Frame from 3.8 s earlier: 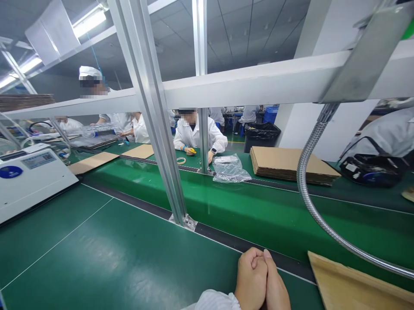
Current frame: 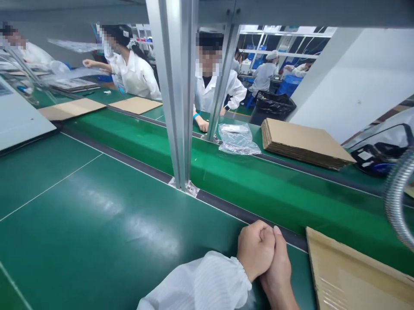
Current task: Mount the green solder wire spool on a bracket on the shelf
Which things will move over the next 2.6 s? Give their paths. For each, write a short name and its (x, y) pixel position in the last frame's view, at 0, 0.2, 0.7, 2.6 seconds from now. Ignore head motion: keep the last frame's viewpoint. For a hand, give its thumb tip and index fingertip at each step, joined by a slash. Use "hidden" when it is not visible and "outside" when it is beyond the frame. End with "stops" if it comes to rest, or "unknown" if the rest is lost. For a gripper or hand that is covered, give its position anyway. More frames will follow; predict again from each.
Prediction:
right hand: (269, 225)/(258, 230) (269, 223)/(257, 227) (269, 224)/(254, 227) (169, 203)/(170, 201)

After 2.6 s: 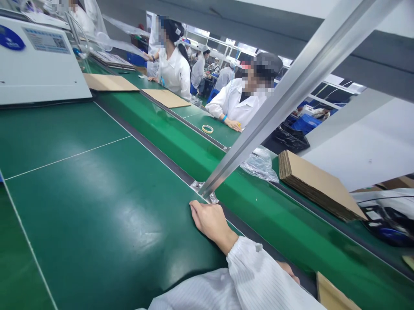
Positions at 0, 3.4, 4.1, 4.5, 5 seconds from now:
clear plastic bag with white item: (260, 164) (268, 163) stops
right hand: (193, 205)/(192, 203) (286, 183)/(273, 181) (281, 190)/(282, 187) (278, 198)/(281, 192) (245, 185)/(249, 180)

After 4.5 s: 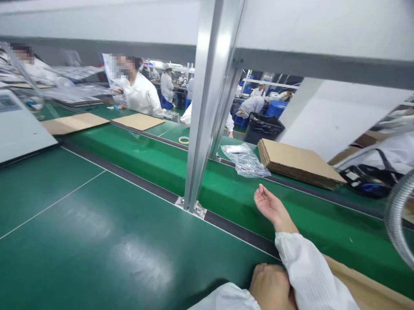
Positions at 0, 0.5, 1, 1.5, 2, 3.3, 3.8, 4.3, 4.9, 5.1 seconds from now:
left hand: (300, 303)/(296, 297) (172, 198)/(174, 196) (179, 200)/(181, 203) (177, 197)/(179, 199) (171, 195)/(172, 199) (216, 221)/(211, 230) (236, 261)/(225, 272) (237, 261)/(229, 272) (177, 196)/(178, 200) (182, 199)/(183, 203)
right hand: (262, 190)/(263, 184) (230, 186)/(232, 181) (234, 187)/(234, 181) (232, 188)/(230, 182) (226, 189)/(222, 183) (236, 223)/(238, 234) (304, 276)/(311, 278) (292, 258)/(299, 273) (224, 180)/(225, 177) (222, 180)/(221, 171)

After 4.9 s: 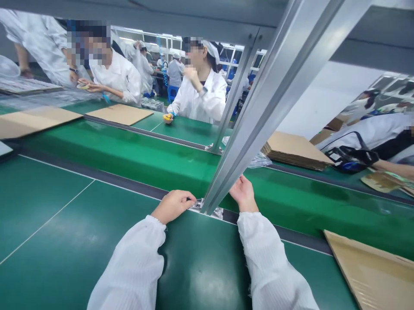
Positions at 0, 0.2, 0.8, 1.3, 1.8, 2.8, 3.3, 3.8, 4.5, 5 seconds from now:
left hand: (193, 201)/(193, 203) (198, 202)/(198, 205) (195, 203)/(197, 207) (194, 195)/(193, 198) (194, 178)/(195, 179) (192, 200)/(195, 203) (191, 215)/(199, 206) (183, 187)/(185, 188) (180, 182)/(185, 183) (184, 181)/(185, 181)
right hand: (235, 175)/(238, 172) (232, 174)/(231, 166) (232, 174)/(231, 168) (224, 173)/(223, 168) (207, 170)/(195, 171) (214, 169)/(205, 167) (215, 171)/(206, 168) (214, 168)/(203, 167) unknown

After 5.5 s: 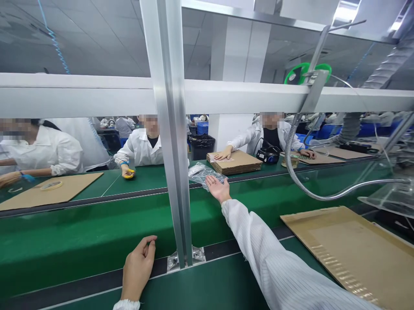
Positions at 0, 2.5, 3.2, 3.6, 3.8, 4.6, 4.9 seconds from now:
clear plastic bag with white item: (204, 175) (209, 172) (170, 162) stops
left hand: (155, 239)/(155, 239) (156, 240)/(155, 240) (156, 240)/(157, 239) (156, 236)/(152, 248) (154, 236)/(147, 261) (154, 239)/(152, 255) (153, 241)/(156, 237)
right hand: (226, 178)/(212, 174) (227, 168)/(218, 169) (256, 242)/(251, 236) (265, 245)/(261, 241) (257, 250)/(255, 247) (254, 258)/(257, 256) (254, 258)/(257, 256)

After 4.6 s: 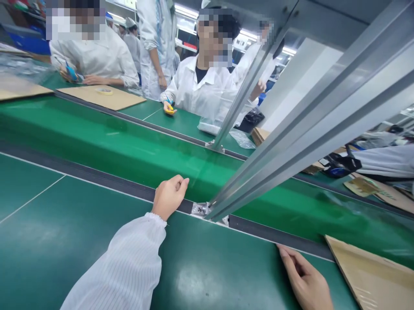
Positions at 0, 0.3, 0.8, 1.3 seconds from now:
left hand: (187, 179)/(181, 191) (185, 180)/(187, 178) (189, 179)/(180, 191) (185, 191)/(181, 208)

